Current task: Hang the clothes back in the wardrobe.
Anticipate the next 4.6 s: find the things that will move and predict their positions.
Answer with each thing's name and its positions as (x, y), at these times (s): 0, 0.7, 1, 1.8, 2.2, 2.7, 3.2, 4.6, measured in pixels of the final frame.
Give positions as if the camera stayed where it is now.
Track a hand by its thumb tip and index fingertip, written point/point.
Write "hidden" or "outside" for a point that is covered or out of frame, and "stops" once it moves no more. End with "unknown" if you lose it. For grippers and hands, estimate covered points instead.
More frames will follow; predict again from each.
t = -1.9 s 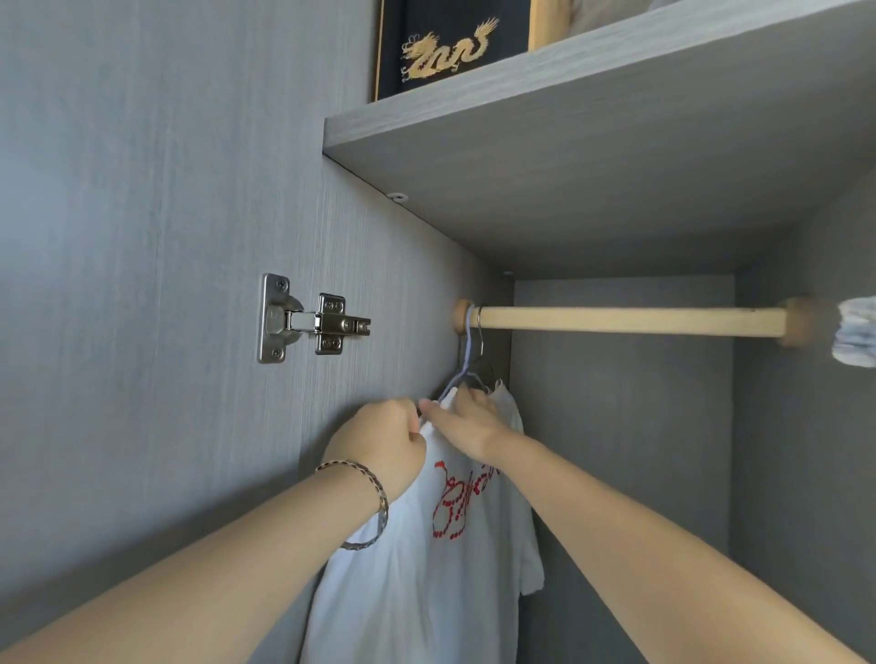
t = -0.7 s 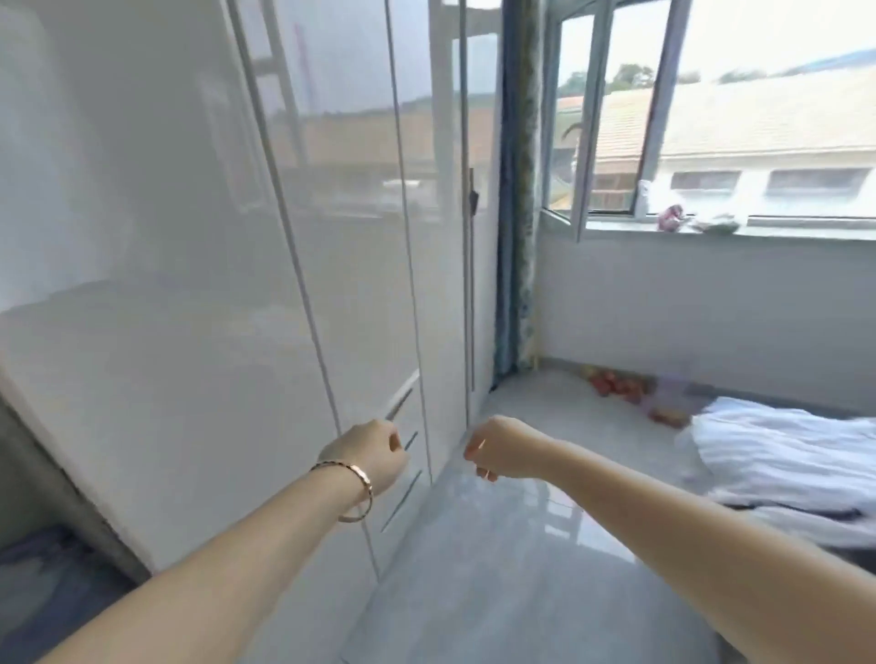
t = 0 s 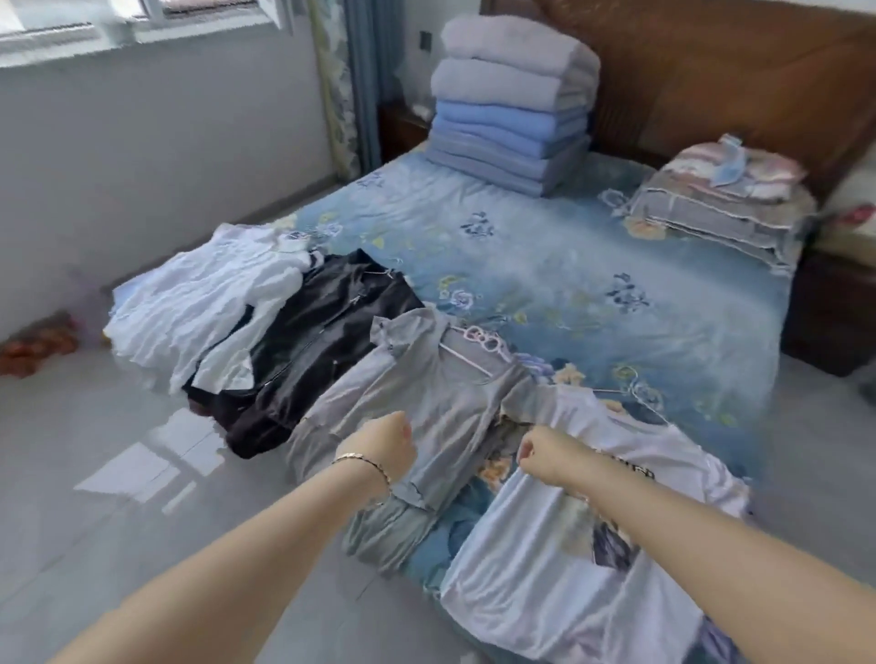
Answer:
white SUMMER T-shirt on hanger: (589, 541) (589, 541) (585, 533) (626, 486) (659, 491) (486, 557) outside hidden
left hand: (395, 436)/(400, 440) (592, 403)/(595, 407) (594, 406)/(601, 408) (587, 387)/(598, 388) (538, 369)/(553, 374) outside/(94, 637) unknown
right hand: (521, 461)/(522, 476) (681, 438)/(685, 443) (666, 426)/(676, 416) (723, 408)/(710, 399) (734, 366)/(757, 363) (356, 475)/(428, 472) unknown

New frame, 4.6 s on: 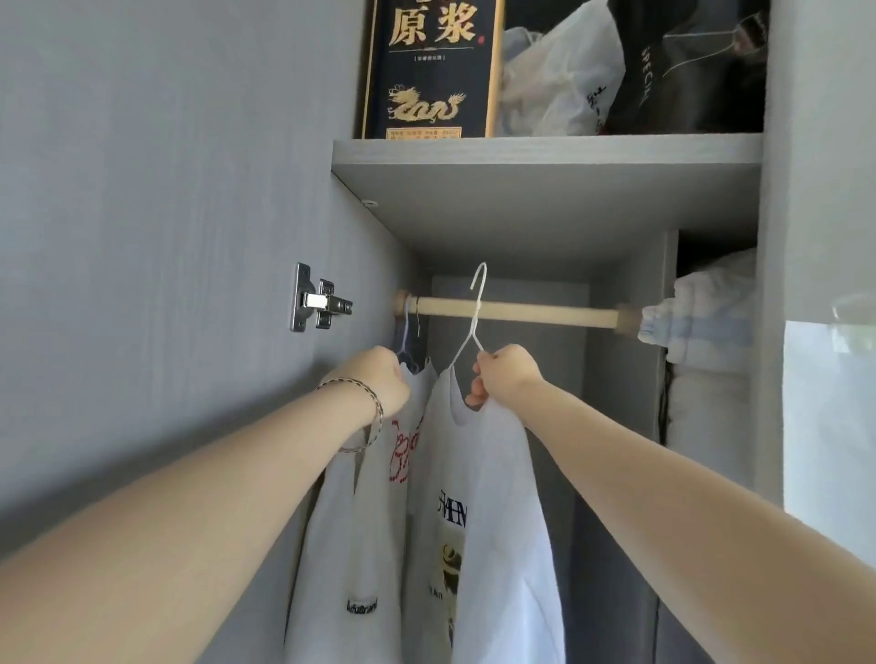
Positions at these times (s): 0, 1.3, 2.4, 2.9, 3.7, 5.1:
white SUMMER T-shirt on hanger: (486, 541) (392, 513) stops
left hand: (389, 377)/(399, 393) (462, 521)/(465, 540) unknown
right hand: (479, 355)/(474, 373) (502, 565)/(495, 587) unknown

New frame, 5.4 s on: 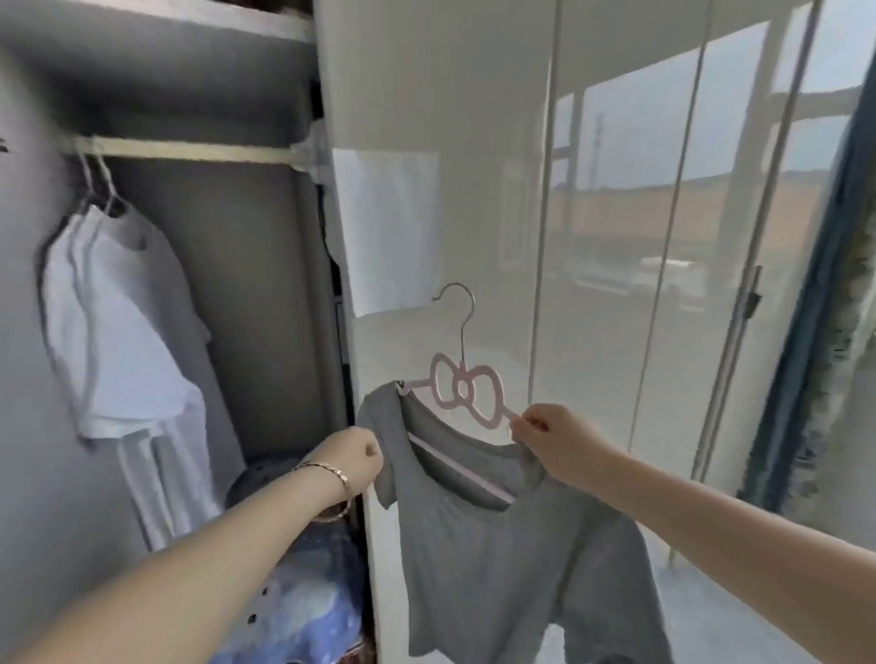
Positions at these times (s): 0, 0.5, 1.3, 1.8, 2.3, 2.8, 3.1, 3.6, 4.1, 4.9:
gray scoop-neck top on pink bow hanger: (506, 561) (302, 436) (186, 291) (154, 302) stops
right hand: (508, 418)/(509, 442) (296, 325)/(297, 325) (137, 200)/(148, 200) (126, 218)/(132, 231) (292, 329)/(293, 336) (563, 490)/(554, 499) outside unknown

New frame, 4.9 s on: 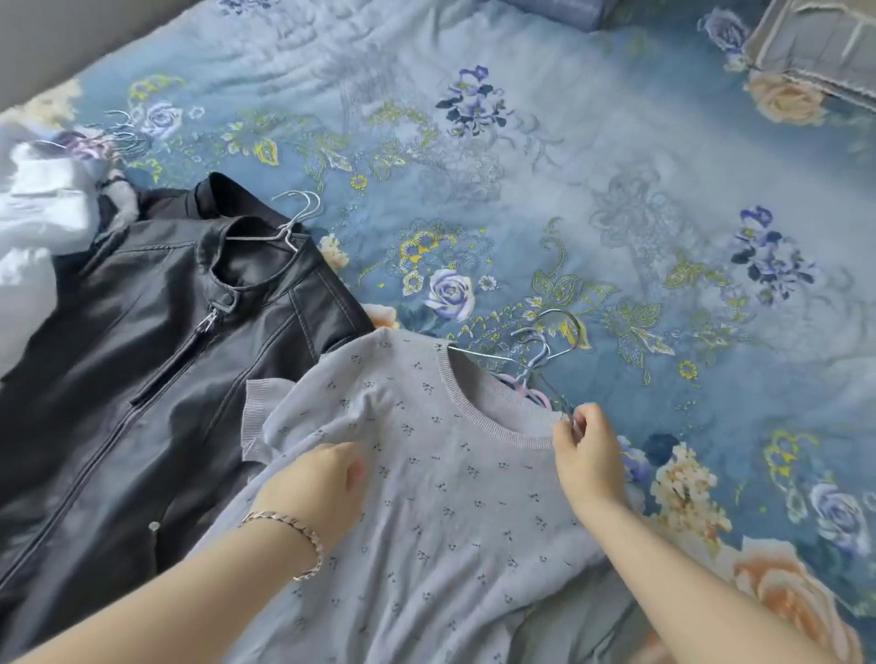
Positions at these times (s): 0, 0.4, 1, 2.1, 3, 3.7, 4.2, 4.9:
light gray patterned knit top on hanger: (431, 513) outside hidden hidden hidden hidden hidden hidden
left hand: (350, 456)/(349, 480) (31, 654)/outside unknown
right hand: (565, 421)/(573, 433) (445, 530)/(443, 586) unknown

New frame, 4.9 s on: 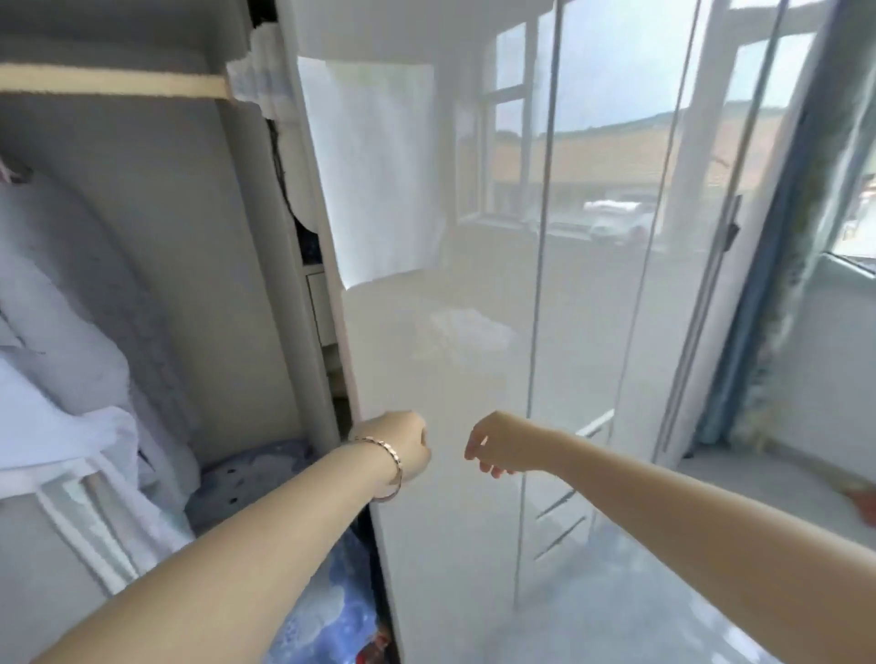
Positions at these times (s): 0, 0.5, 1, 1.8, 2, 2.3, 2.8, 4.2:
left hand: (404, 434)/(408, 448) outside unknown
right hand: (466, 447)/(455, 458) outside unknown

